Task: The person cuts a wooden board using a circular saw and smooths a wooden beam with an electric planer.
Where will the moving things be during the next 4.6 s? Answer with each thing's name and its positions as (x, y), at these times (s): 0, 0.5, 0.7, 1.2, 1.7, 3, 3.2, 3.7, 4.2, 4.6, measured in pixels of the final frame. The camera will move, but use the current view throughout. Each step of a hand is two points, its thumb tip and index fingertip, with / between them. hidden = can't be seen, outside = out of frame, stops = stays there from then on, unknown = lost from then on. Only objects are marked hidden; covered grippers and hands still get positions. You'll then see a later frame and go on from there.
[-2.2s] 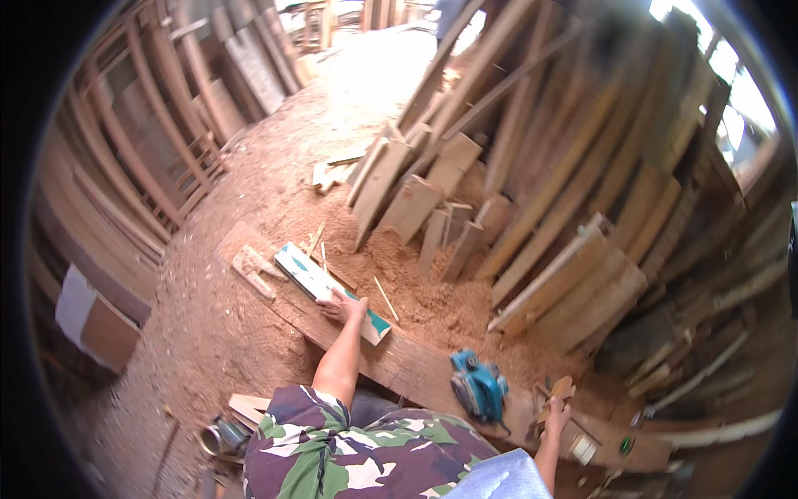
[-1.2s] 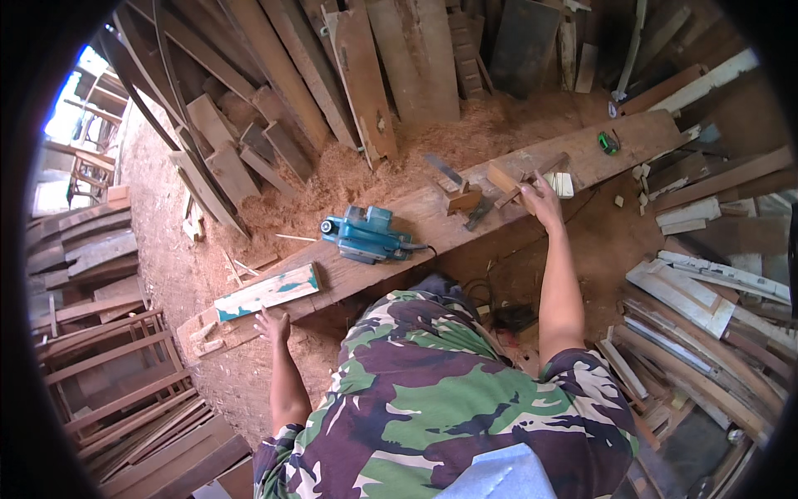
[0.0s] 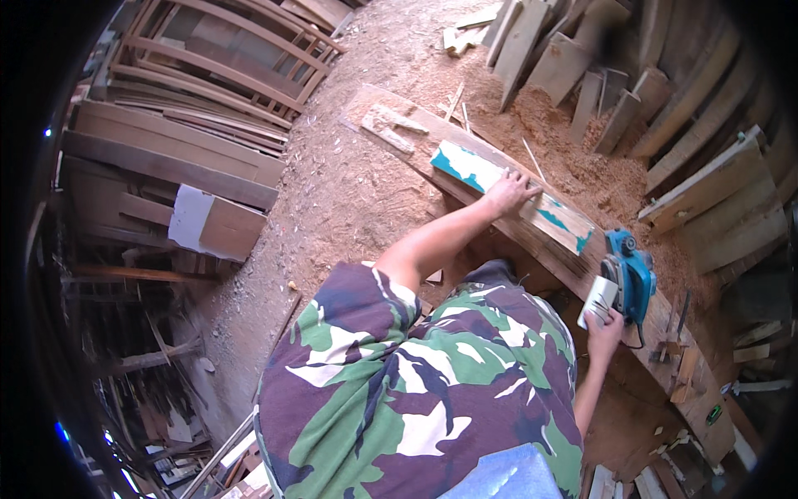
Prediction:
wooden board with teal paint patches: (514, 197) (492, 206) (479, 203) (490, 205) (481, 195) (481, 195) (481, 195) (474, 200) stops
small white wooden block: (598, 302) (543, 259) (547, 224) stops
red circular saw: (548, 396) (548, 396) (548, 396) (548, 396) (548, 396) (533, 413) (540, 417) (598, 380) (572, 296) (565, 283)
blue electric planer: (630, 274) (630, 274) (630, 274) (630, 274) (630, 274) (648, 312) (650, 303) stops
left hand: (516, 219)/(539, 188) (493, 224)/(521, 192) (482, 224)/(505, 193) (455, 203)/(478, 172) (371, 193)/(398, 149) (620, 321)/(646, 281) (538, 265)/(572, 229) (521, 241)/(556, 233) (492, 272)/(503, 222) (493, 263)/(504, 217)
right hand: (587, 314)/(607, 310) (530, 261)/(561, 247) (541, 275)/(566, 265) (521, 381)/(527, 385) (533, 376)/(540, 378) (519, 421)/(528, 420) (525, 437)/(532, 433) (592, 415)/(605, 399) (585, 311)/(586, 298) (573, 298)/(576, 284)

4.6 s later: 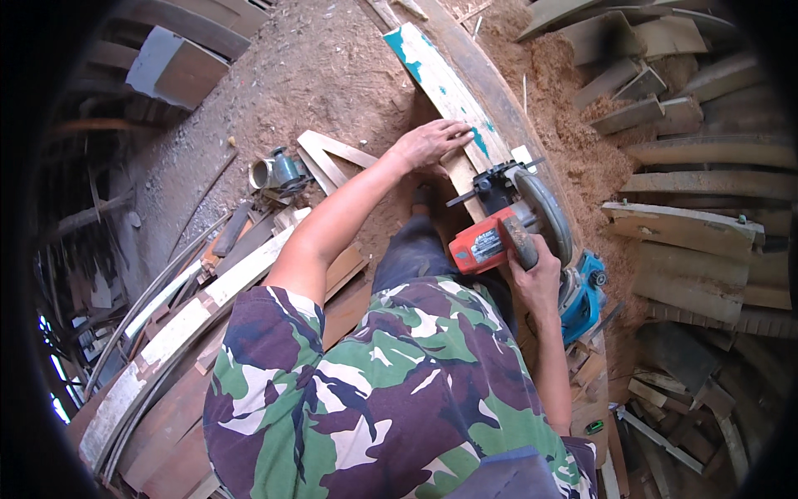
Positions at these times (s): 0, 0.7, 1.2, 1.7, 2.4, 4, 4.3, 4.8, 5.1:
wooden board with teal paint patches: (451, 102) (446, 92) (440, 65) stops
red circular saw: (509, 231) (499, 213) (492, 198) (485, 184) (469, 156) (427, 94) (417, 80) (404, 65) (398, 62)
left hand: (443, 175)/(475, 136) (439, 155)/(471, 139) (430, 146)/(453, 119) (441, 159)/(439, 158) (423, 138)/(419, 138) (390, 90)/(386, 93) (381, 78)/(377, 82) (372, 67)/(367, 70) (368, 65)/(365, 67)
right hand: (510, 250)/(520, 238) (498, 234)/(510, 229) (490, 216)/(502, 214) (482, 198)/(494, 196) (464, 166)/(474, 161) (417, 95)/(427, 88) (406, 78)/(416, 72) (389, 62)/(400, 55) (388, 58)/(398, 50)

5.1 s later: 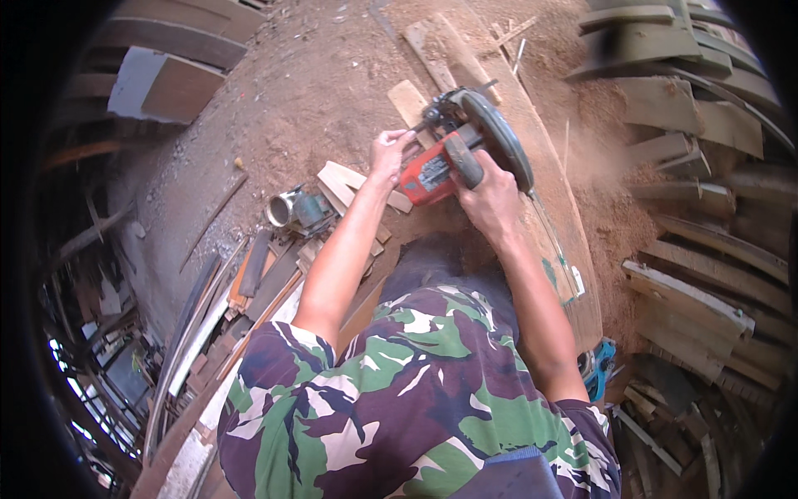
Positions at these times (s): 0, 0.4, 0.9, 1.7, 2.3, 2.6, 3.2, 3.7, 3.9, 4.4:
wooden board with teal paint patches: (539, 237) (539, 237) (539, 237) (539, 237) (539, 237) (539, 237) (534, 244) (520, 380) (500, 346) (501, 307)
red circular saw: (458, 155) (439, 135) (554, 263) (448, 438) (447, 373) (450, 346) (477, 373) hidden hidden hidden
thin wooden strip with teal paint: hidden hidden (414, 114) (580, 31) hidden hidden hidden hidden hidden hidden
left hand: (412, 133)/(406, 131) (388, 112)/(380, 112) (446, 143)/(442, 133) (568, 60)/(583, 42) (303, 242)/(316, 192) (306, 272)/(305, 230) (505, 192)/(540, 179) (518, 285)/(534, 307) (511, 280)/(509, 306) (511, 284)/(475, 321)
right hand: (457, 174)/(468, 160) (433, 151)/(443, 135) (530, 308)/(553, 293) (447, 448)/(447, 447) (456, 355)/(455, 354) (455, 331)/(456, 332) (463, 352)/(473, 348) (484, 385)/(526, 387) (485, 375)/(516, 380) (486, 363)/(513, 368)

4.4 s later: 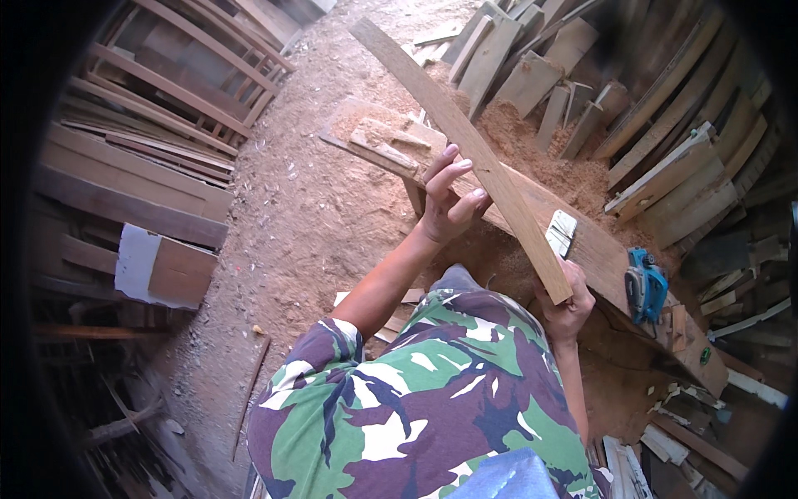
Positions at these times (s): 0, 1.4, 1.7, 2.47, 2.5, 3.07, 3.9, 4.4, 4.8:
wooden board with teal paint patches: (474, 152) (491, 173) (502, 166) (539, 224) (538, 232) (577, 243) (539, 226) (514, 196) (480, 179)
small white wooden block: (561, 232) (561, 232) (560, 231) (556, 228) (549, 231) (668, 241) hidden hidden hidden
left hand: (493, 185)/(480, 191) (472, 178)/(493, 187) (471, 170)/(491, 175) (492, 224)/(496, 229) (491, 229)/(495, 234) (478, 238)/(488, 233) (493, 228)/(471, 221) (509, 198)/(478, 205) (482, 180)/(445, 185)
right hand: (539, 279)/(556, 258) (507, 207)/(523, 199) (511, 186)/(522, 183) (544, 250)/(543, 225) (541, 250)/(540, 225) (649, 253)/(670, 234) (695, 322)/(698, 323) (645, 300)/(655, 289) (646, 279)/(649, 274)

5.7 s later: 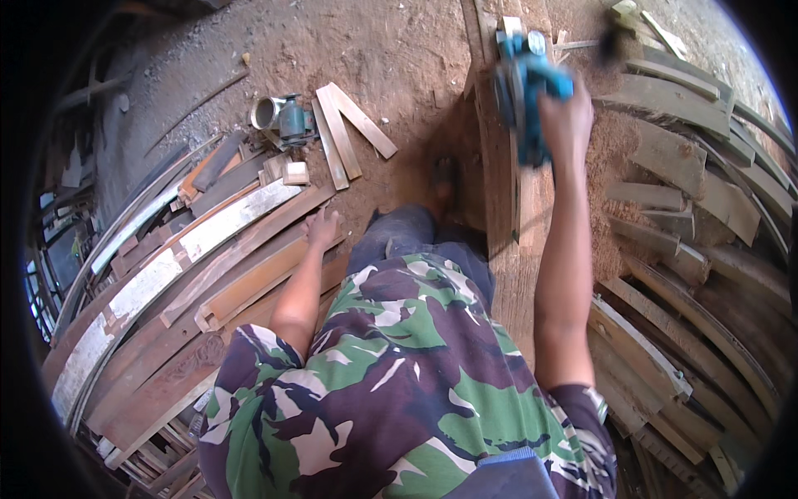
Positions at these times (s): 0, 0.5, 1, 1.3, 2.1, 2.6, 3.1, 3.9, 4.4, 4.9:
wooden board with teal paint patches: (529, 175) (529, 175) (529, 175) (529, 175) (529, 175) (529, 175) (529, 175) (529, 175) (518, 188) (533, 126)
blue electric planer: (530, 97) (531, 221) (533, 80) (524, 259) (534, 43) (530, 265) (523, 113) (525, 265) (534, 331) (541, 319)
left hand: (340, 212)/(328, 205) (338, 233)/(332, 228) (379, 147)/(373, 133) (362, 217)/(355, 207) (382, 194)/(375, 183) (377, 241)/(369, 232) (381, 233)/(373, 225) (406, 193)/(408, 174) (543, 222)/(515, 165) (477, 87)/(525, 96)
right hand: (544, 93)/(559, 80) (540, 257)/(556, 235) (547, 66)/(556, 57) (538, 273)/(552, 254) (559, 17)/(566, 20) (546, 285)/(559, 266) (552, 114)/(554, 99) (540, 270)/(554, 253) (531, 337)/(541, 331) (532, 313)/(543, 306)

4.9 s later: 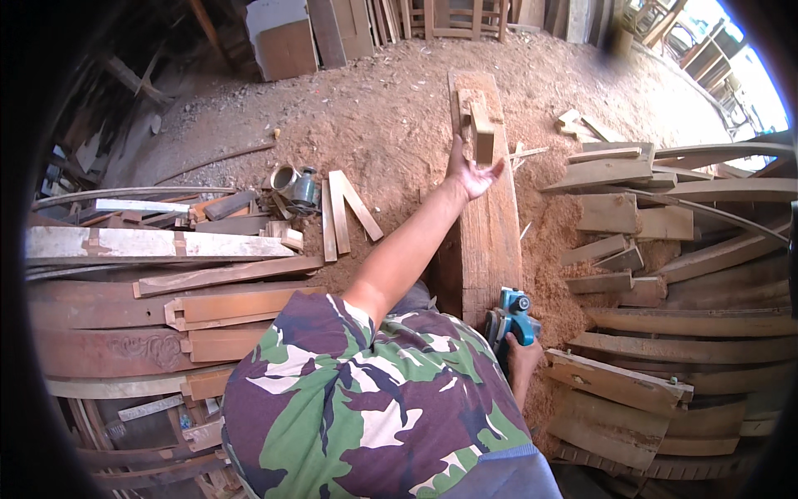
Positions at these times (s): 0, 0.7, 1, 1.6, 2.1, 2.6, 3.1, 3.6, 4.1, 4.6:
wooden board with teal paint patches: (480, 128) (489, 168) (490, 166) (479, 174) (481, 223) (482, 174) stops
blue electric planer: (512, 322) (502, 321) (503, 319) (501, 319) (488, 332) (488, 332) (503, 321) (496, 319) (482, 264) (483, 236)
left hand: (452, 126)/(479, 137) (487, 167)/(495, 170) (485, 164)/(493, 167) (476, 179)/(479, 173) (478, 256)/(469, 220) (377, 285)/(365, 254) (437, 280)/(437, 270) (495, 318)/(490, 305) (459, 239)/(471, 218) (459, 250)/(473, 237)
right hand: (503, 333)/(513, 328) (497, 333)/(507, 328) (497, 334)/(507, 328) (496, 331)/(519, 322) (494, 257)/(487, 260) (478, 232)/(493, 234) (504, 339)/(523, 340) (498, 346)/(509, 338) (490, 287)/(503, 287) (500, 266)/(511, 250)

